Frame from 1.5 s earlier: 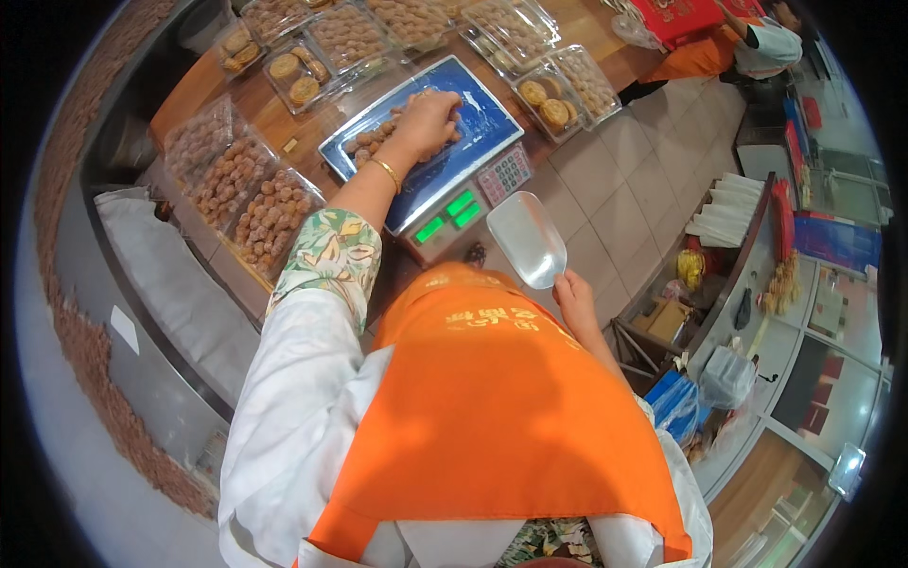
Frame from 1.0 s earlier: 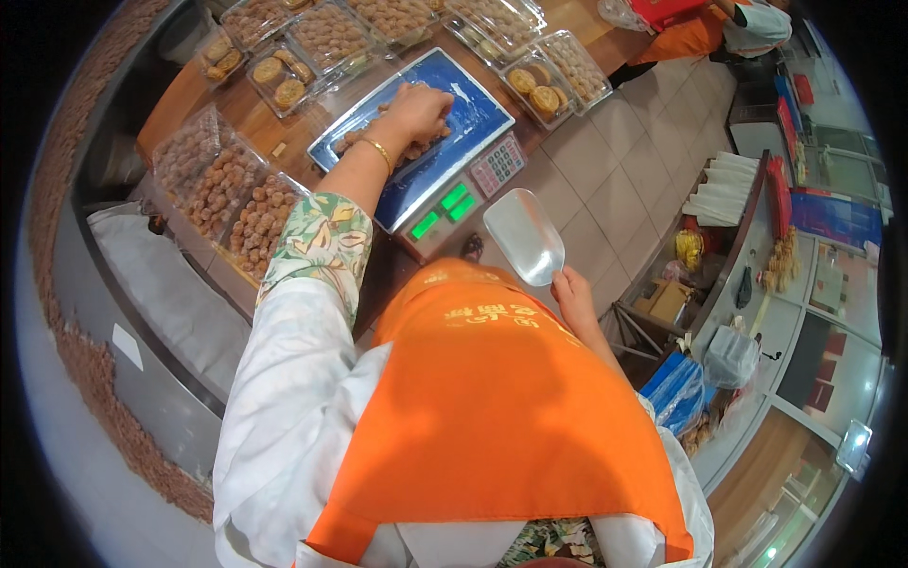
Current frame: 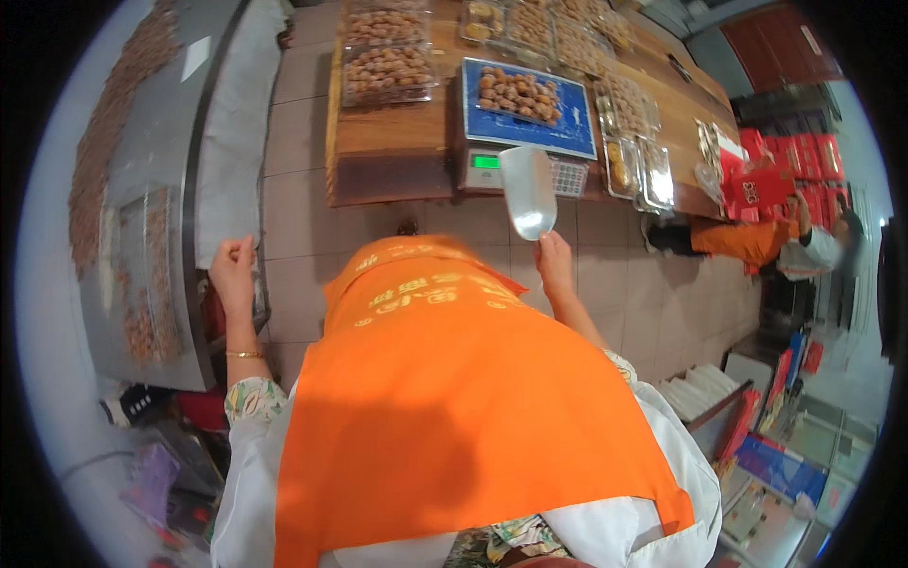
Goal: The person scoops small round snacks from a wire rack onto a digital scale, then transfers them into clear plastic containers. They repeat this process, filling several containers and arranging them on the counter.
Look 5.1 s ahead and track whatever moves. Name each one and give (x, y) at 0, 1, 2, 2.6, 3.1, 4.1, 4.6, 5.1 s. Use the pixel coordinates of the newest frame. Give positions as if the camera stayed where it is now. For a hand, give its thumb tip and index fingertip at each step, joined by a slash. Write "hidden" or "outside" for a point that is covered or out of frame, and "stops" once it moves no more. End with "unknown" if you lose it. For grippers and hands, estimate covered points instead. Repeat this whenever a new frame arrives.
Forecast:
metal scoop: (528, 192) (228, 245) (271, 227) (471, 247) (527, 257) (533, 253) (538, 266) (517, 243)
left hand: (248, 236)/(245, 251) (145, 352)/(140, 350) (144, 270)/(144, 265) (460, 110)/(475, 103) (472, 90)/(484, 84) (495, 86)/(505, 72) (485, 74)/(481, 65) (307, 152)/(303, 151)
right hand: (542, 232)/(534, 243) (253, 240)/(271, 237) (298, 259)/(307, 268) (479, 296)/(470, 301) (532, 297)/(520, 303) (536, 292)/(528, 303) (537, 305)/(528, 316) (527, 285)/(517, 297)

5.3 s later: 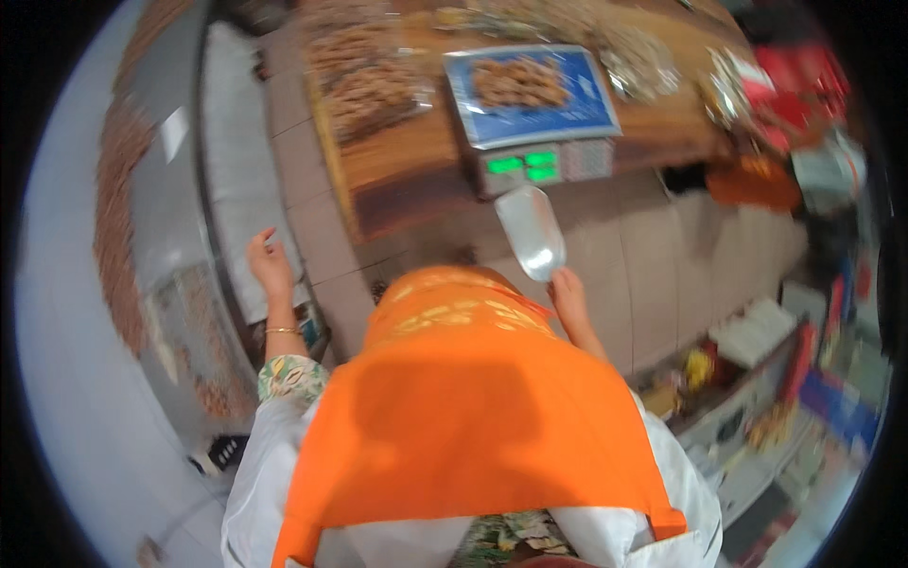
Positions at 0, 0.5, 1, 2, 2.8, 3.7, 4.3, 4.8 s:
metal scoop: (531, 231) (468, 219) (433, 237) (416, 265) (501, 273) (574, 279) (574, 280) (553, 271)
left hand: (280, 238)/(278, 232) (209, 373)/(210, 374) (226, 359)/(217, 359) (228, 319)/(224, 315) (438, 135)/(440, 118) (505, 68)/(499, 60) (477, 69)/(477, 65) (417, 248)/(414, 248)
right hand: (559, 275)/(554, 287) (498, 254)/(500, 270) (465, 270)/(473, 288) (442, 303)/(446, 319) (515, 318)/(507, 327) (579, 318)/(569, 322) (577, 319)/(567, 325) (558, 312)/(550, 322)

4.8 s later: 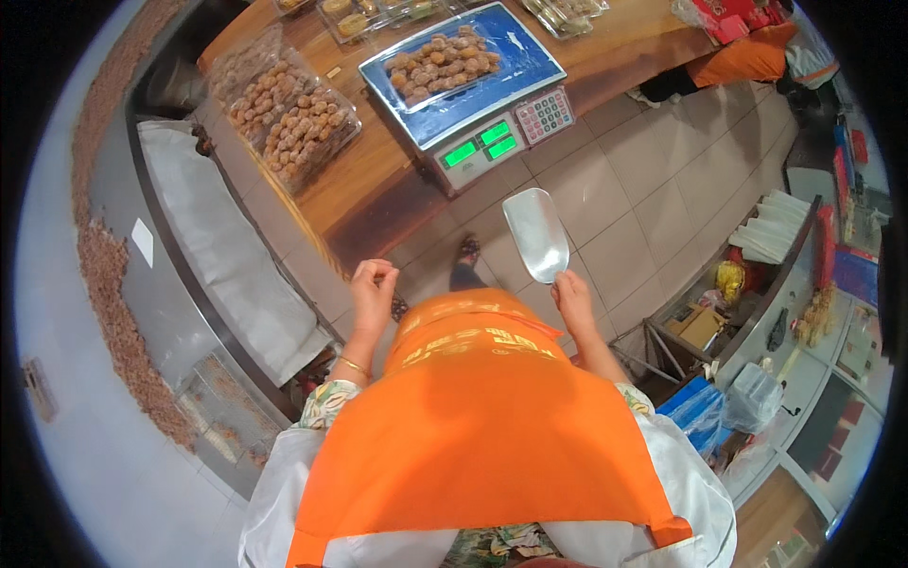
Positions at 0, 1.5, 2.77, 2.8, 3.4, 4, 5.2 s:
metal scoop: (536, 234) (397, 271) (521, 214) (520, 214) (463, 221) (485, 234) (526, 220)
left hand: (392, 270)/(389, 271) (217, 341)/(212, 333) (401, 72)/(398, 59) (398, 77)/(393, 62) (104, 306)/(112, 295) (201, 269)/(198, 267) (400, 87)/(393, 76)
right hand: (557, 274)/(553, 287) (438, 301)/(439, 306) (553, 250)/(549, 262) (554, 251)/(549, 263) (495, 256)/(498, 267) (516, 273)/(514, 285) (549, 258)/(544, 267)

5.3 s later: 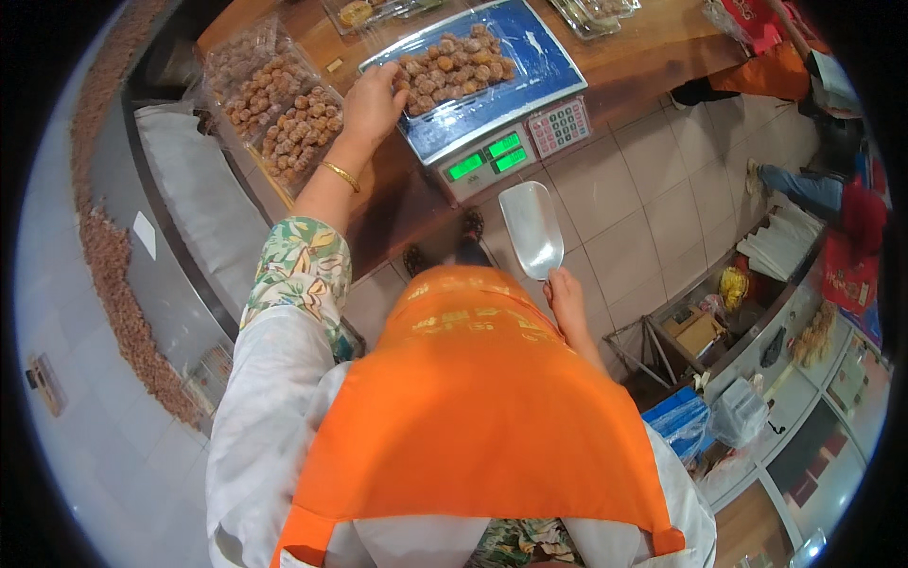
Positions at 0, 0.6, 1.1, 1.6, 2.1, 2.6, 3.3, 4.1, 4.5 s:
metal scoop: (532, 229) (532, 230) (506, 231) (468, 248) (397, 247) (515, 167) (586, 84) (595, 69) (595, 69)
left hand: (404, 89)/(396, 77) (348, 117)/(348, 114) (343, 191)/(341, 185) (280, 283)/(279, 285) (231, 407)/(228, 404) (272, 260)/(262, 245) (340, 56)/(353, 63) (428, 111)/(396, 116) (428, 113)/(403, 123)
right hand: (551, 271)/(545, 281) (550, 273)/(543, 285) (532, 273)/(531, 285) (505, 282)/(508, 297) (445, 272)/(452, 279) (532, 217)/(519, 225) (610, 105)/(611, 118) (496, 59)/(494, 53) (490, 56)/(493, 43)

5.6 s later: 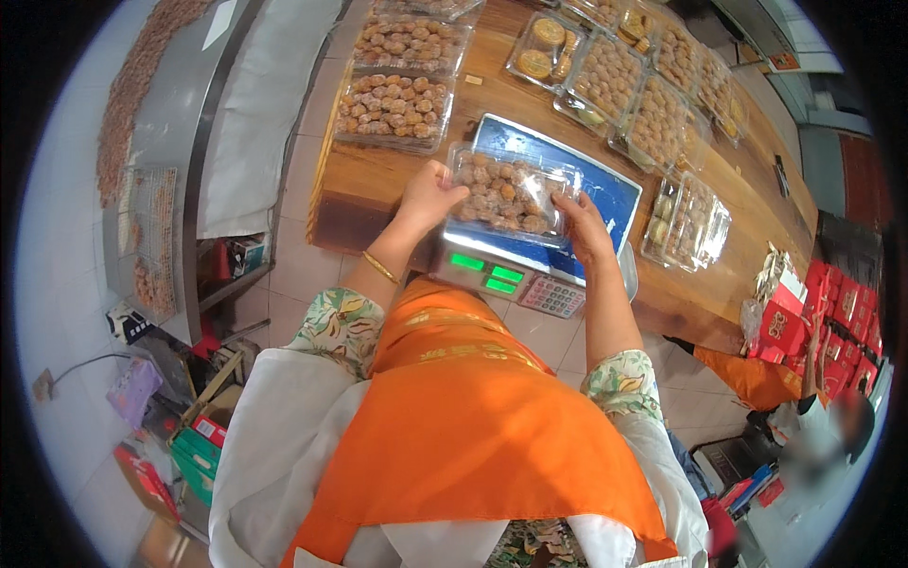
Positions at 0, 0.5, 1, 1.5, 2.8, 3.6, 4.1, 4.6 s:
clear plastic box of round snacks: (511, 193) (502, 198) (398, 190) (381, 177) (319, 217) hidden hidden hidden
empty clear plastic clamshell box: hidden hidden hidden hidden hidden hidden (272, 522) (313, 511)
left hand: (464, 191)/(450, 180) (457, 191)/(444, 181) (352, 193)/(352, 187) (346, 184)/(342, 182) (302, 196)/(286, 166) (161, 264)/(139, 261) (235, 437)/(232, 452) (333, 501)/(345, 498)
right hand: (557, 194)/(557, 191) (547, 197)/(545, 186) (436, 200)/(447, 182) (414, 189)/(425, 184) (383, 245)/(397, 213) (138, 264)/(148, 256) (158, 308)/(169, 304) (183, 354)/(192, 352)

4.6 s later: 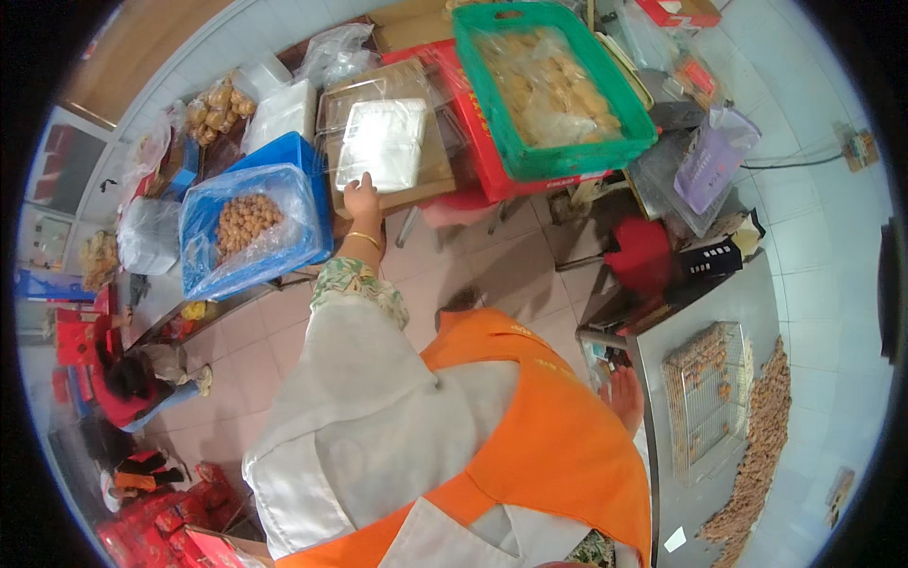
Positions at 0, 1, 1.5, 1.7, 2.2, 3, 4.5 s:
empty clear plastic clamshell box: (383, 138) (399, 58) (596, 86) (708, 194) (742, 429) (717, 414) (553, 550)
left hand: (367, 173)/(357, 181) (353, 79)/(355, 81) (546, 116)/(544, 111) (632, 218)/(638, 218) (675, 381)/(681, 376) (718, 306)/(715, 300) (585, 541)/(585, 532)
right hand: (640, 385)/(631, 369) (579, 228)/(576, 218) (565, 190)/(571, 175) (671, 258)/(675, 246) (731, 441)/(732, 442) (681, 457)/(683, 456) (326, 526)/(323, 527)

